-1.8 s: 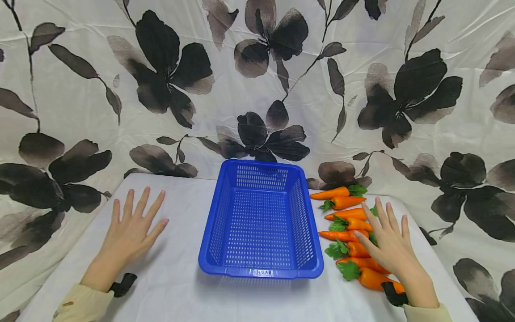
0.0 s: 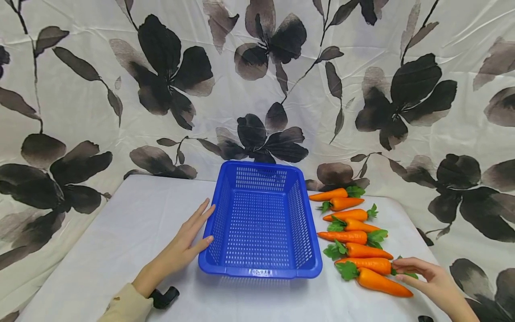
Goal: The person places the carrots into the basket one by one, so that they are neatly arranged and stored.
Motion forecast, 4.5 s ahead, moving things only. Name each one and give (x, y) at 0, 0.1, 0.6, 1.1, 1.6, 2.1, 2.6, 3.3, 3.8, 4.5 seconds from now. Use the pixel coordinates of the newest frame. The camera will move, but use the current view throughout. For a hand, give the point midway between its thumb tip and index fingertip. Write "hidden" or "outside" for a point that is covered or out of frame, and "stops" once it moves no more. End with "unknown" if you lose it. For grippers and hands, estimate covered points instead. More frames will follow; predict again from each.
plump orange carrot: (377, 282) (377, 282) (377, 282) (377, 282) (379, 281) (382, 267) (381, 237) (351, 189) (314, 162) (259, 169)
left hand: (206, 220) (209, 223) (210, 230) (209, 234) (208, 236) (207, 226) stops
right hand: (384, 266) (384, 271) (386, 287) (383, 287) (386, 285) (388, 273) (386, 243) (359, 195) (322, 166) (269, 172)

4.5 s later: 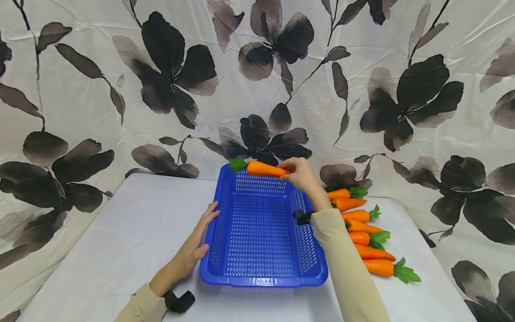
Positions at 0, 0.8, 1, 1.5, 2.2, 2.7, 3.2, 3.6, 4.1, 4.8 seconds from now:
plump orange carrot: (262, 169) (254, 192) stops
right hand: (272, 172) (261, 191) (263, 193) (265, 192) (265, 176) (287, 154) (336, 159) (375, 184) (385, 229) (374, 256)

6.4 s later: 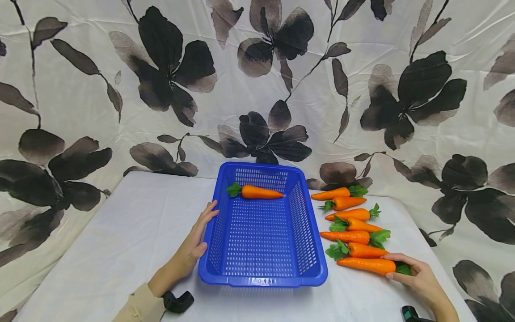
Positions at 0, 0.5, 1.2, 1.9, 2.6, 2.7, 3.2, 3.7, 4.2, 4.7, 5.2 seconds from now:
long orange carrot: (373, 266) (375, 259) (378, 242) (373, 215) (346, 188) (341, 185) (315, 170) (289, 162) (267, 170) (263, 186) (262, 200)
right hand: (375, 261) (377, 254) (382, 239) (376, 214) (351, 188) (345, 185) (320, 170) (294, 162) (270, 170) (264, 186) (264, 197)

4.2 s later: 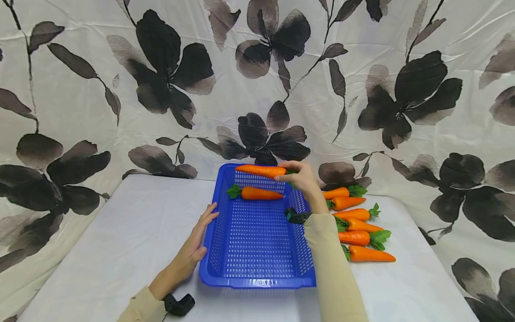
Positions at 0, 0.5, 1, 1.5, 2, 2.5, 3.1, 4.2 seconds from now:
long orange carrot: (266, 171) (263, 187) (261, 200) stops
right hand: (270, 171) (264, 187) (264, 198) (264, 200) (266, 187) (277, 172) (315, 172) (375, 222)

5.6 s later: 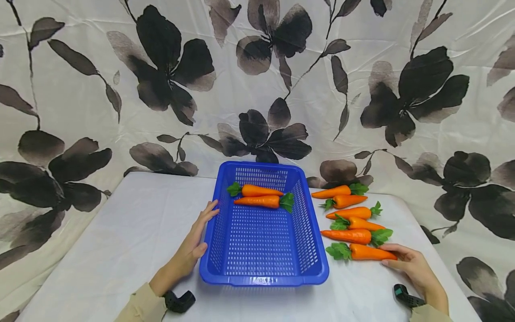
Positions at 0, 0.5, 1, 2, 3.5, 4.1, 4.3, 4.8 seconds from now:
plump orange carrot: (367, 253) (368, 254) (368, 250) (365, 240) (342, 193) (306, 172) (293, 168) (265, 178)
right hand: (370, 251) (370, 252) (371, 251) (369, 242) (350, 198) (318, 174) (306, 171) (278, 177)

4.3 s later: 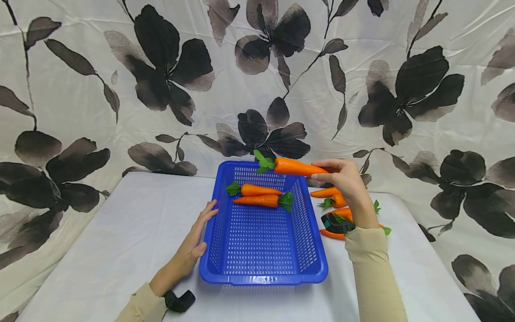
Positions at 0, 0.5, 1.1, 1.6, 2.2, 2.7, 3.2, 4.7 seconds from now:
plump orange carrot: (293, 167) (265, 176) (256, 193) (259, 205) stops
right hand: (305, 170) (277, 176) (265, 193) (268, 202) (270, 210) (267, 205) stops

